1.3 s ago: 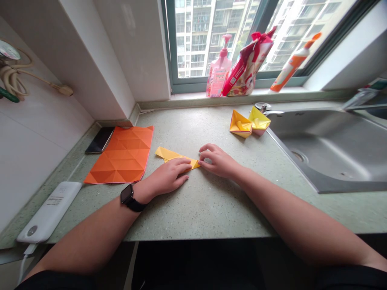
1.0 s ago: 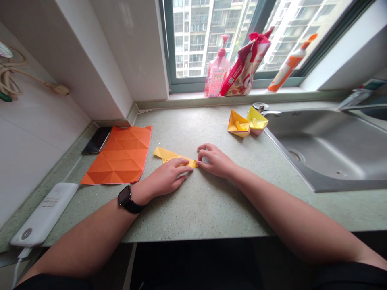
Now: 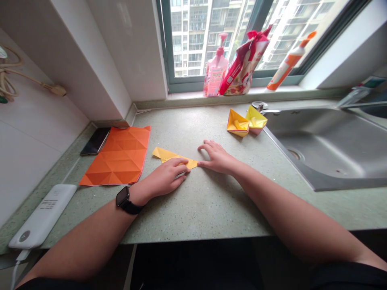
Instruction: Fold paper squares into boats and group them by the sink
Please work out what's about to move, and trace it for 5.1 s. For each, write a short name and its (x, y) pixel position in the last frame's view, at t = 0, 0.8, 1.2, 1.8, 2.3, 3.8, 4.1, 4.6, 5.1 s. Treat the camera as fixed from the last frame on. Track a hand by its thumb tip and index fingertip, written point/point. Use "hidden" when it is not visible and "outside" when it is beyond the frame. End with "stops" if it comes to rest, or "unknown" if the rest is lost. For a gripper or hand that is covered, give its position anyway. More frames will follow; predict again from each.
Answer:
yellow origami paper: (175, 159) (175, 158) (177, 163) (187, 155) stops
left hand: (186, 176)/(191, 176) (186, 176)/(194, 170) (156, 159)/(166, 156) (176, 167)/(176, 170) (181, 170)/(186, 163) (171, 175)/(178, 179) (171, 174)/(178, 180) (171, 173)/(179, 179) (169, 176)/(177, 180)
right hand: (196, 165)/(197, 152) (203, 166)/(192, 170) (206, 164)/(194, 169) (198, 168)/(189, 170) (197, 167)/(190, 169) (192, 177)/(184, 172) (188, 182)/(179, 176) (190, 171)/(187, 170) (190, 168)/(189, 169)

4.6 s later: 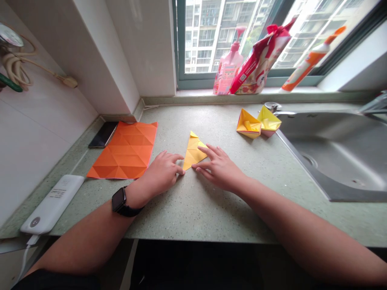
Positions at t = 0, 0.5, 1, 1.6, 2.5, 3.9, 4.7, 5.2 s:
yellow origami paper: (194, 151) (194, 151) (195, 149) (196, 150) (200, 156) (205, 179) (214, 176) (212, 171)
left hand: (177, 171)/(184, 177) (174, 174)/(183, 178) (185, 166)/(188, 162) (185, 169)/(190, 159) (191, 176)/(199, 165) (195, 187)/(200, 174) (193, 178)/(200, 174) (189, 172)/(200, 171)
right hand: (196, 171)/(192, 169) (197, 167)/(195, 169) (197, 168)/(194, 168) (205, 158)/(201, 146) (212, 148)/(209, 148) (204, 163)/(200, 161) (206, 159)/(201, 158) (206, 159)/(201, 156)

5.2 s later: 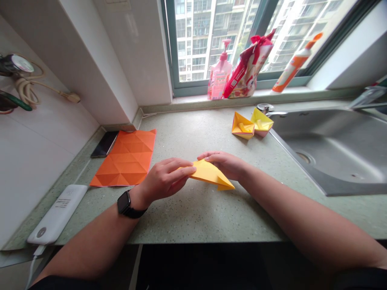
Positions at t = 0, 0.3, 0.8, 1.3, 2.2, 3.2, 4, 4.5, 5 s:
yellow origami paper: (209, 173) (202, 170) (196, 170) (185, 162) (193, 164) (190, 165) (193, 169) (190, 168) (193, 172)
left hand: (186, 175)/(197, 173) (182, 172)/(192, 167) (185, 170)/(188, 165) (181, 163)/(184, 155) (175, 163)/(183, 158) (189, 171)/(184, 171) (193, 179)/(193, 161) (190, 174)/(183, 156) (194, 177)/(195, 159)
right hand: (203, 162)/(199, 159) (203, 162)/(198, 161) (203, 155)/(194, 159) (189, 181)/(188, 152) (207, 160)/(198, 155) (195, 170)/(193, 168) (192, 174)/(187, 159) stops

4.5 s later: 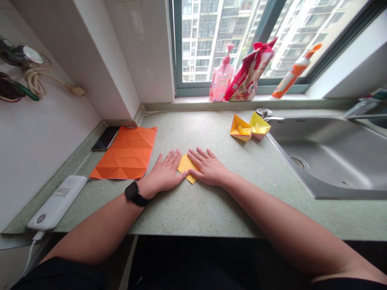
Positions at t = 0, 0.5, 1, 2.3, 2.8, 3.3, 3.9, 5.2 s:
yellow origami paper: (188, 166) (191, 170) (193, 168) (189, 165) (192, 176) (192, 173) (197, 171) (192, 167)
left hand: (187, 172)/(182, 154) (192, 175)/(193, 157) (190, 175)/(190, 158) (182, 166)/(185, 168) (184, 167)/(184, 172) (183, 163)/(183, 163) (190, 171)/(192, 164) (185, 169)/(190, 159)
right hand: (187, 171)/(186, 155) (187, 171)/(185, 155) (199, 161)/(201, 148) (195, 167)/(189, 168) (197, 167)/(196, 171) (199, 163)/(192, 159) (200, 160)/(195, 161) (186, 186)/(180, 181)

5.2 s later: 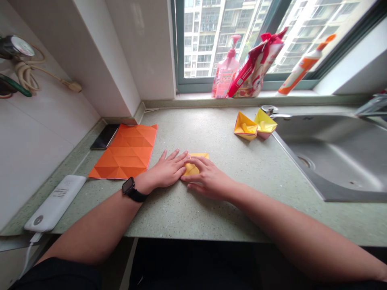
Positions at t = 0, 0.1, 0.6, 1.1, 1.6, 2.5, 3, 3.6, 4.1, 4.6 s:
yellow origami paper: (194, 167) (195, 167) (196, 165) (198, 165) (198, 166) (192, 143) (195, 145) (192, 158) (191, 160) (193, 163)
left hand: (187, 169)/(192, 158) (188, 170)/(192, 158) (190, 175)/(191, 157) (190, 176)/(191, 156) (190, 176)/(191, 157) (180, 150)/(172, 151) (187, 159)/(183, 150) (177, 158)/(181, 160) (178, 166)/(183, 167) (183, 166)/(187, 160)
right hand: (188, 186)/(182, 181) (188, 185)/(183, 180) (198, 166)/(195, 165) (206, 154)/(205, 156) (207, 156)/(205, 156) (202, 162)/(196, 147) (202, 158)/(198, 157) (207, 155)/(198, 157) (203, 166)/(197, 167) (202, 165)/(195, 158)

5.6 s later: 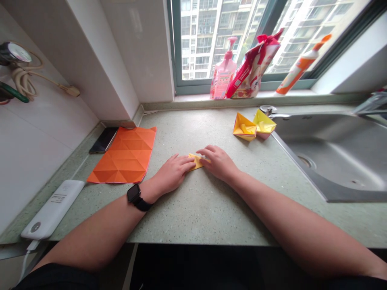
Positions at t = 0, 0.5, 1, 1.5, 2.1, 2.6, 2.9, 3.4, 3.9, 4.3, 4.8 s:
yellow origami paper: (195, 162) (194, 162) (193, 162) (194, 163) (195, 163) (193, 165) (193, 164) (193, 163) (190, 170) (193, 167) (197, 163)
left hand: (187, 170)/(199, 168) (191, 177)/(199, 174) (189, 175)/(191, 176) (181, 176)/(183, 182) (182, 174)/(185, 176) (181, 173)/(183, 172) (181, 169)/(183, 170) (182, 166)/(189, 162) (185, 167)/(191, 158) (184, 166)/(190, 158) (185, 169)/(193, 160)
right hand: (200, 158)/(195, 156) (201, 171)/(200, 176) (200, 173)/(198, 176) (209, 167)/(210, 173) (207, 165)/(203, 157) (201, 167)/(196, 165) (200, 172)/(197, 167) (201, 162)/(195, 161) (198, 172)/(192, 153) (203, 164)/(198, 159) (208, 160)/(202, 157)

